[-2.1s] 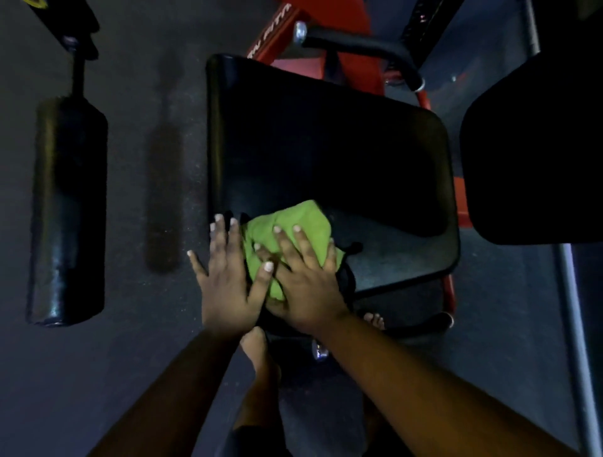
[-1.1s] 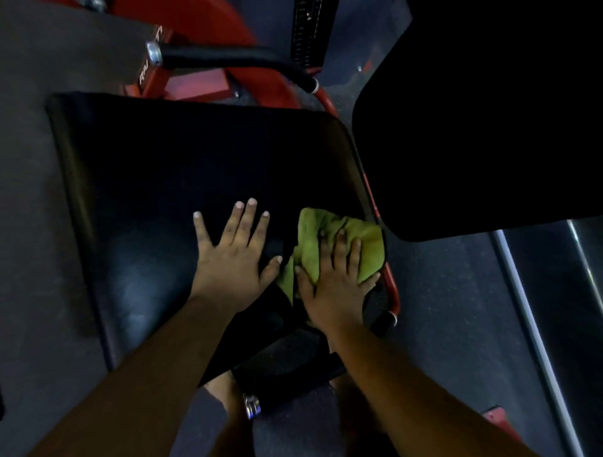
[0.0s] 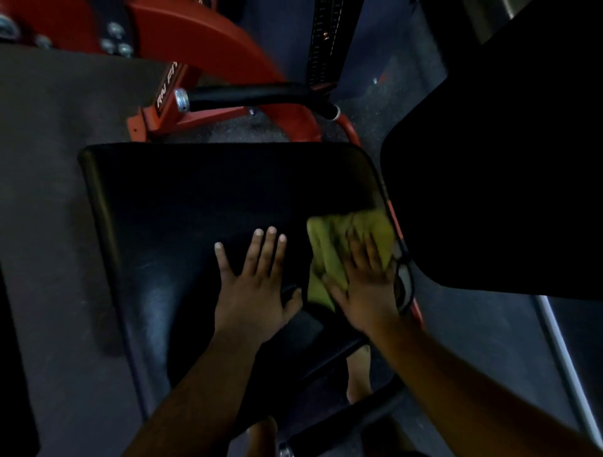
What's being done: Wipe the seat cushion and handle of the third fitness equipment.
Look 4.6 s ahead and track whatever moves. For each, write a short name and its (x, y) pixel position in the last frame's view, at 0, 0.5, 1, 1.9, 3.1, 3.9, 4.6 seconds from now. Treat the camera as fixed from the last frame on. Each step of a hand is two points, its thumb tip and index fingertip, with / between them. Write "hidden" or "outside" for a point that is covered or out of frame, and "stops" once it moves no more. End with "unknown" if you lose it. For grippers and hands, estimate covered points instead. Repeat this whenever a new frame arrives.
green microfiber cloth: (349, 254) (324, 256) (232, 245) (182, 385) hidden hidden hidden
left hand: (301, 286)/(277, 237) (295, 303)/(272, 239) (206, 348)/(161, 312) (124, 451)/(86, 408) unknown
right hand: (324, 276)/(339, 238) (303, 285)/(310, 242) (208, 275)/(212, 227) (181, 445)/(156, 391) unknown

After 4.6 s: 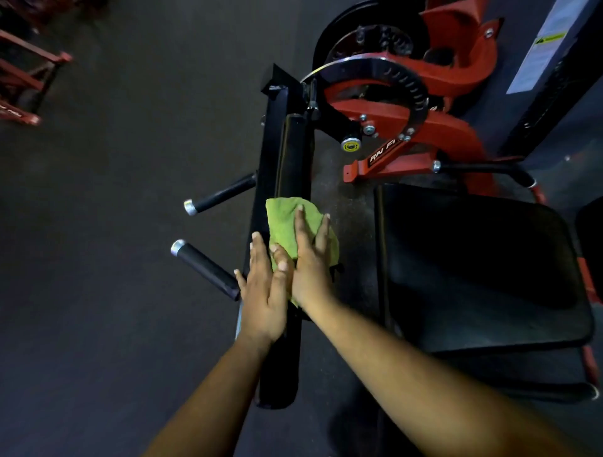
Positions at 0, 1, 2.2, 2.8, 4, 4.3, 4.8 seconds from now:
green microfiber cloth: (300, 237) (311, 198) (310, 227) (295, 226) outside (181, 423) (220, 339)
left hand: (281, 261)/(260, 235) (294, 261)/(269, 229) (293, 261)/(269, 229) (257, 270)/(241, 238) outside (163, 413)/(171, 399) (210, 327)/(208, 331)
right hand: (270, 243)/(298, 205) (295, 189)/(312, 181) (296, 215)/(304, 204) (275, 200)/(300, 173) outside/(203, 443) (194, 418)/(213, 390) (230, 325)/(241, 323)

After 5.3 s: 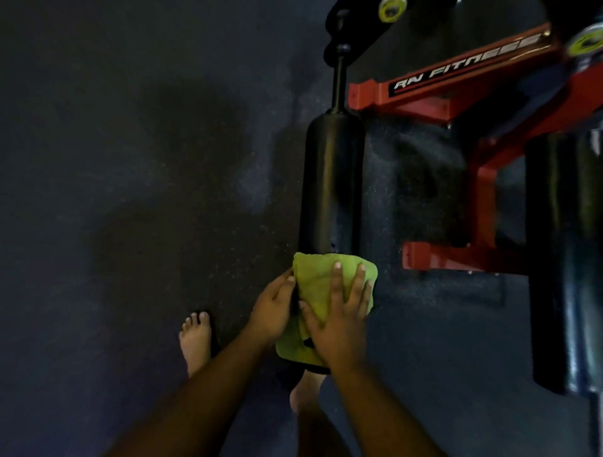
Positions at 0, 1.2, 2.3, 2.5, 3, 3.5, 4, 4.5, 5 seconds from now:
green microfiber cloth: (327, 300) (337, 154) (342, 197) (340, 197) (343, 232) (339, 362) outside hidden hidden
left hand: (295, 279)/(300, 270) (305, 198)/(289, 189) (312, 230)/(301, 216) (298, 232)/(289, 219) (306, 260)/(296, 247) (313, 350)/(294, 328) outside unknown
right hand: (301, 302)/(339, 265) (312, 153)/(341, 107) (324, 202)/(354, 164) (317, 204)/(351, 173) (321, 234)/(357, 203) (317, 384)/(327, 339) outside unknown

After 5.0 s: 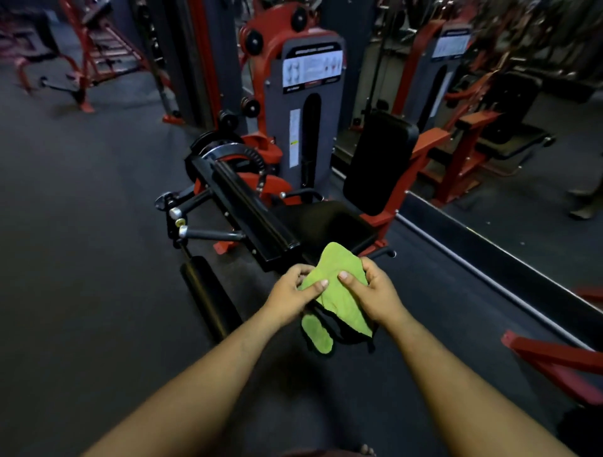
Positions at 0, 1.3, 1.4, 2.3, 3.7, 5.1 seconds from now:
green microfiber cloth: (337, 292) (421, 168) (423, 170) (460, 106) (429, 146) (389, 131)
left hand: (328, 283)/(317, 274) (391, 122)/(409, 145) (390, 135)/(412, 159) (446, 93)/(440, 94) (419, 145)/(410, 144) (390, 167)/(366, 161)
right hand: (340, 274)/(342, 268) (442, 168)/(436, 168) (446, 157)/(439, 156) (480, 109)/(483, 97) (434, 130)/(432, 124) (383, 149)/(373, 130)

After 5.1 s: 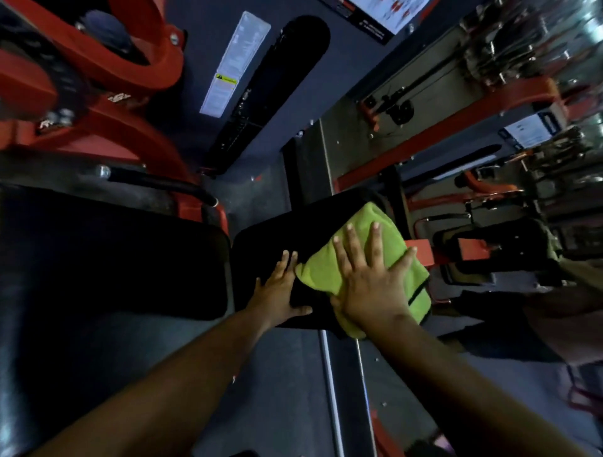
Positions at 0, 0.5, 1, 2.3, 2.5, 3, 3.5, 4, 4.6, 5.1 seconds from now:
green microfiber cloth: (366, 269) (361, 251) (256, 253) (263, 286) (258, 298) (355, 304) (365, 281) (332, 262) (262, 248) (270, 299)
left hand: (314, 312)/(294, 252) (314, 311)/(287, 258) (267, 319)/(241, 293) (263, 344)/(238, 318) (257, 352)/(230, 327) (310, 352)/(275, 306) (318, 327)/(295, 286) (292, 325)/(267, 296) (263, 326)/(245, 305) (262, 347)/(234, 321)
right hand: (325, 292)/(343, 235) (323, 282)/(324, 221) (242, 285)/(234, 243) (244, 317)/(236, 277) (248, 336)/(232, 294) (328, 338)/(318, 294) (330, 311)/(330, 257) (302, 299)/(297, 249) (242, 278)/(238, 238) (263, 333)/(249, 303)

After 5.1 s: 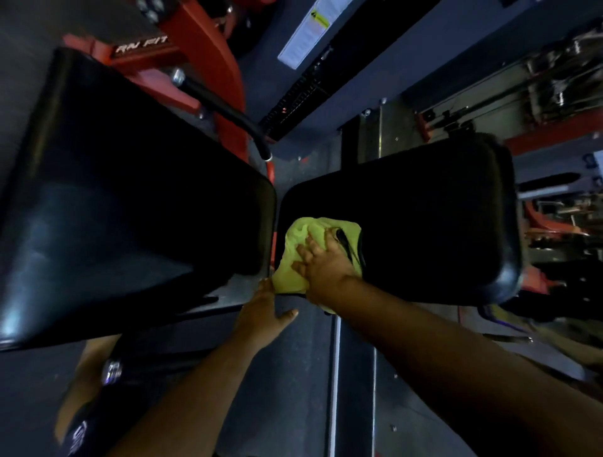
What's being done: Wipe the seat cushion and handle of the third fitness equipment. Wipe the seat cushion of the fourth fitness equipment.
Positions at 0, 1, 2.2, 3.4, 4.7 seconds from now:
green microfiber cloth: (318, 256) (387, 331) hidden hidden hidden
left hand: (300, 307)/(271, 275) (361, 326)/(336, 292) unknown
right hand: (305, 291)/(293, 256) (378, 353)/(369, 294) unknown

